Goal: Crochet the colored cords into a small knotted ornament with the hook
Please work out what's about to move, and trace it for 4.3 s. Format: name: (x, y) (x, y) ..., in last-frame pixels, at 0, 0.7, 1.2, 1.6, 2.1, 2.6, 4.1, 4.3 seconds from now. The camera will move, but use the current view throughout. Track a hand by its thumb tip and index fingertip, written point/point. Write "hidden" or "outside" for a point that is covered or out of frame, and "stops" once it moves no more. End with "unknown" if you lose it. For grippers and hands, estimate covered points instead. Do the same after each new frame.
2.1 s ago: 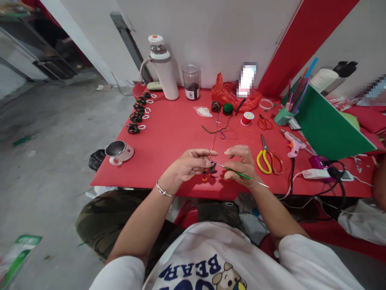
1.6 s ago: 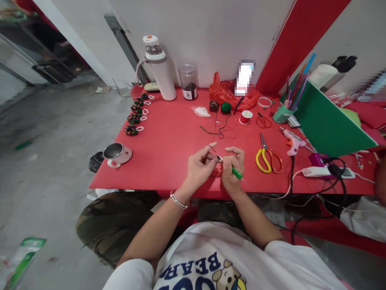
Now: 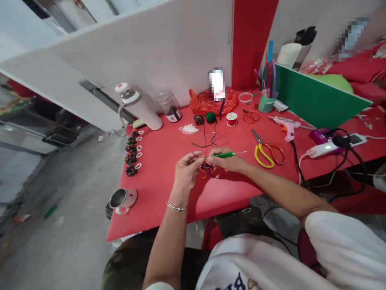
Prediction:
green-handled crochet hook: (224, 155) (219, 149) (222, 148) stops
multicolored cord ornament in progress: (207, 165) (208, 157) stops
left hand: (207, 159)/(201, 153) (204, 152)/(201, 150) (200, 147)/(203, 147) (204, 155)/(203, 147) (205, 156)/(203, 148) (203, 153)/(199, 147) (204, 151)/(189, 143) (203, 151)/(190, 144)
right hand: (205, 159)/(210, 164) (208, 159)/(208, 156) (207, 146)/(212, 155) stops

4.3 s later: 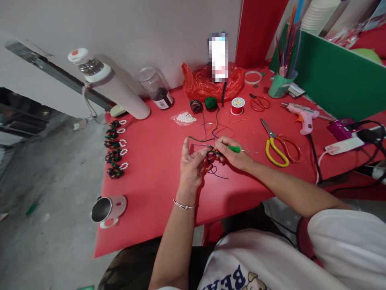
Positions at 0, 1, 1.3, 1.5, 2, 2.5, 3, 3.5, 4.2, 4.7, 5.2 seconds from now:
green-handled crochet hook: (232, 148) (228, 148) (230, 147) (231, 147) (231, 146) (231, 147) (231, 147) (230, 147) (233, 147) (233, 151) (223, 161)
left hand: (208, 150)/(188, 138) (206, 151)/(198, 140) (212, 160)/(196, 138) (211, 160)/(195, 138) (210, 161)/(198, 138) (212, 160)/(201, 138) (212, 162)/(202, 137) (212, 161)/(201, 138) (210, 161)/(200, 138) (209, 160)/(198, 137) (207, 153)/(198, 138)
right hand: (215, 143)/(217, 151) (215, 145)/(215, 155) (217, 143)/(217, 153) (215, 146)/(218, 155) (215, 145)/(218, 153) (215, 145)/(218, 154) (215, 145)/(217, 155) (215, 146)/(217, 155) (216, 148)/(218, 156) (215, 149)/(219, 159) (210, 161)/(210, 157)

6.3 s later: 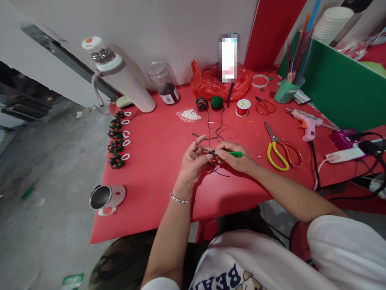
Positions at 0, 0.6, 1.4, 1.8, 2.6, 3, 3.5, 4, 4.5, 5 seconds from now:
green-handled crochet hook: (233, 153) (232, 152) (228, 157) (235, 156) (228, 156) (232, 157) (238, 155) (230, 155) (235, 152) (241, 151)
multicolored cord ornament in progress: (213, 159) (212, 159) (213, 160) (213, 163) (215, 158) (211, 167) (211, 170) (216, 158) (217, 161) (215, 169)
left hand: (214, 155)/(206, 137) (214, 152)/(194, 131) (214, 154)/(208, 137) (210, 162)/(210, 142) (217, 153)/(205, 134) (208, 163)/(212, 146) (204, 165)/(213, 151) (216, 153)/(206, 135) (217, 161)/(215, 145) (211, 168)/(216, 150)
right hand: (215, 150)/(216, 158) (215, 151)/(215, 155) (220, 162)/(215, 155) (220, 163)/(217, 158) (214, 154)/(215, 150) (222, 167)/(215, 156) (223, 164)/(221, 161) (215, 151)/(215, 151) (219, 155)/(217, 155) (224, 158)/(221, 156)

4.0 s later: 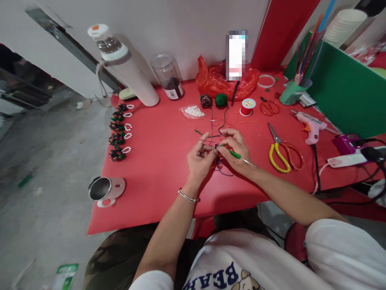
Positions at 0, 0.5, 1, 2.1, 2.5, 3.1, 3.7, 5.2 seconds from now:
green-handled crochet hook: (233, 153) (238, 151) (244, 150) (239, 150) (239, 150) (245, 143) (245, 144) (236, 154)
multicolored cord ornament in progress: (218, 156) (220, 159) (217, 166) (220, 157) (222, 158) (225, 152) (220, 158) (219, 155)
left hand: (219, 151)/(209, 132) (219, 159)/(218, 143) (213, 165)/(219, 147) (224, 154)/(218, 138) (227, 157)/(223, 147) (223, 159)/(222, 147) (218, 156)/(219, 149) (218, 148)/(212, 138)
right hand: (218, 149)/(218, 148) (222, 153)/(220, 152) (226, 156)/(224, 155) (222, 146)/(220, 151) (223, 148)/(219, 151) (228, 140)/(226, 148) (226, 145)/(227, 154) (222, 148)/(221, 155)

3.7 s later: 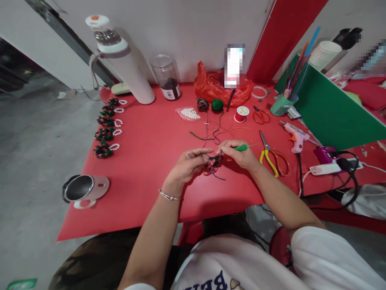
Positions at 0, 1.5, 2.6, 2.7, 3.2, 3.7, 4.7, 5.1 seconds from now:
green-handled crochet hook: (238, 148) (229, 158) (236, 152) (236, 152) (238, 147) stops
left hand: (212, 159)/(213, 152) (212, 151)/(207, 140) (212, 153)/(207, 142) (212, 153)/(207, 142) (213, 155)/(210, 143) stops
right hand: (221, 148)/(221, 157) (216, 151)/(215, 157) (220, 144)/(215, 151) (220, 144)/(215, 151) (222, 139)/(220, 149) (223, 139)/(221, 149) (221, 140)/(217, 149) (222, 138)/(221, 149)

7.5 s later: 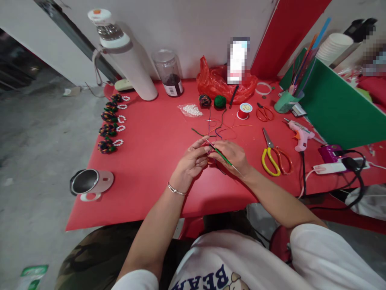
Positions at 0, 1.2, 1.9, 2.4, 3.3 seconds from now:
green-handled crochet hook: (223, 156) (231, 153) (232, 156) (238, 154) (232, 154)
left hand: (212, 149)/(209, 139) (214, 147)/(207, 136) (209, 151)/(209, 141) (206, 153)/(209, 143) (212, 156)/(215, 144)
right hand: (211, 156)/(209, 149) (217, 148)/(215, 150) (219, 162)/(213, 153) (223, 154)/(216, 156) (221, 163)/(214, 152)

